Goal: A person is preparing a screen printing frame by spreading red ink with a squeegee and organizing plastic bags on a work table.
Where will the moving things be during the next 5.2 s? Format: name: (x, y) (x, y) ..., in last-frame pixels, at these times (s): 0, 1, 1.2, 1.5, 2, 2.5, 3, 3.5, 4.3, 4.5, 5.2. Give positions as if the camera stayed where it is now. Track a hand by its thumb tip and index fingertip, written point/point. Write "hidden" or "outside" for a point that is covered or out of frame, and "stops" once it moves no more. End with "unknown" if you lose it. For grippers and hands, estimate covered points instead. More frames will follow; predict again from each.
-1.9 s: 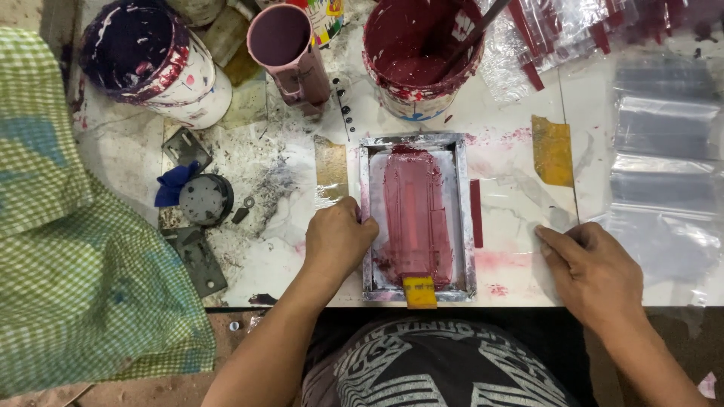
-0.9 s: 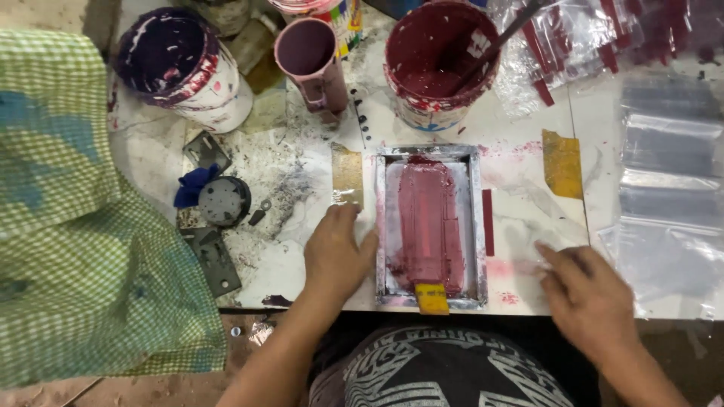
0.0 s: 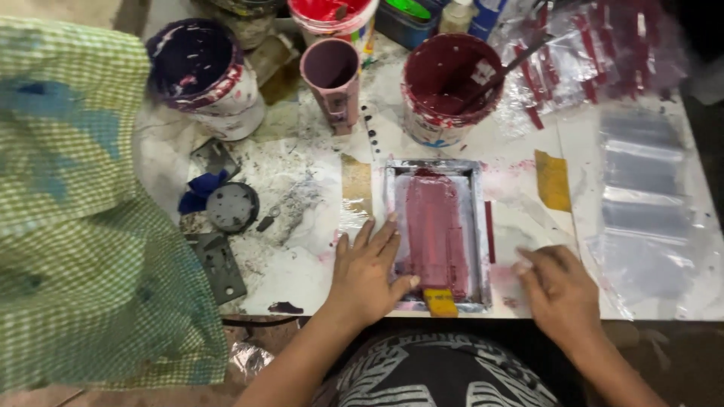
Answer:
long ink-stained stirring stick: (506, 70) (502, 73) (487, 68) (488, 71) (549, 72) (549, 95) (551, 106) (500, 209) (496, 208) stops
left hand: (417, 276)/(399, 233) (371, 259)/(351, 227) (371, 259)/(352, 228) (377, 257)/(356, 224) (376, 250)/(353, 216) (380, 250)/(348, 213) (381, 251)/(349, 214) (386, 258)/(373, 219) (394, 263)/(366, 215) stops
right hand: (521, 268)/(520, 250) (514, 46)/(517, 61) (488, 53)/(486, 63) (488, 66)/(487, 70) (608, 70)/(623, 71) (605, 98)/(610, 92) (614, 131)/(615, 132) (533, 213)/(530, 207) (532, 212)/(530, 206) (527, 213)/(525, 207) (525, 214)/(524, 206)

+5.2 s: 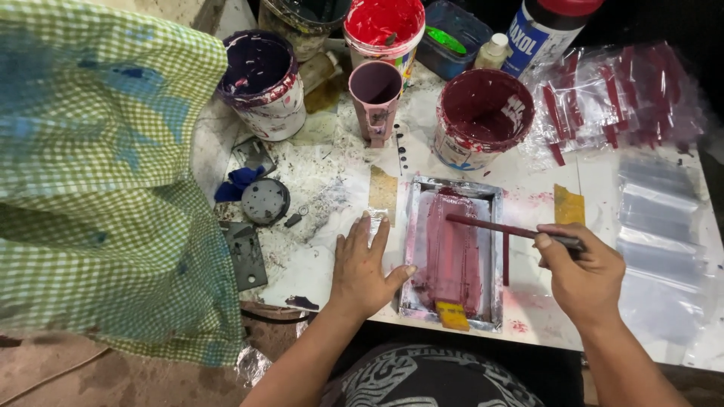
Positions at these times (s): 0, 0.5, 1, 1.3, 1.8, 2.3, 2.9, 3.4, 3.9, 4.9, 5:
long ink-stained stirring stick: (512, 231) (513, 229) (534, 215) (582, 152) (525, 119) stops
small yellow squeegee: (451, 314) (451, 314) (451, 314) (451, 314) (451, 314) (451, 314) (444, 306) (442, 307) (482, 233) (454, 210) (456, 202)
left hand: (412, 267)/(385, 221) (412, 268)/(385, 221) (412, 267)/(383, 219) (413, 267)/(383, 219) (412, 265)/(382, 217) (409, 264)/(380, 217) (423, 305)/(409, 247) (422, 317)/(412, 247) (423, 316)/(412, 255) stops
right hand: (543, 236)/(542, 230) (542, 236)/(541, 230) (586, 222)/(584, 215) (647, 172)/(663, 171) (534, 121)/(533, 120) (575, 156)/(577, 137) (451, 315)/(440, 305) (464, 318)/(449, 313) (489, 231)/(484, 238) (457, 209)/(459, 206) (463, 204)/(465, 201)

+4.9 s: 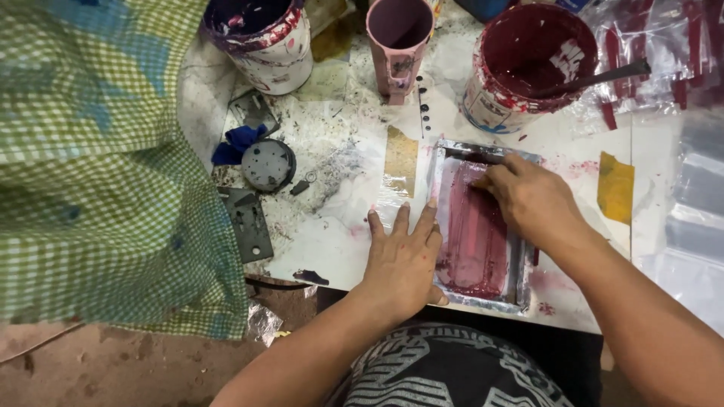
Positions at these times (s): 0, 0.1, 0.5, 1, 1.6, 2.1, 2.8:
small yellow squeegee: (482, 182) (485, 174) (481, 183) (478, 167) (467, 252) (481, 169) (482, 175)
right hand: (487, 182)/(490, 179) (495, 177)/(497, 173) (485, 184)/(487, 177) (488, 172)/(492, 167) (486, 268)/(481, 262) (488, 170)/(490, 165) (487, 175)/(490, 169)

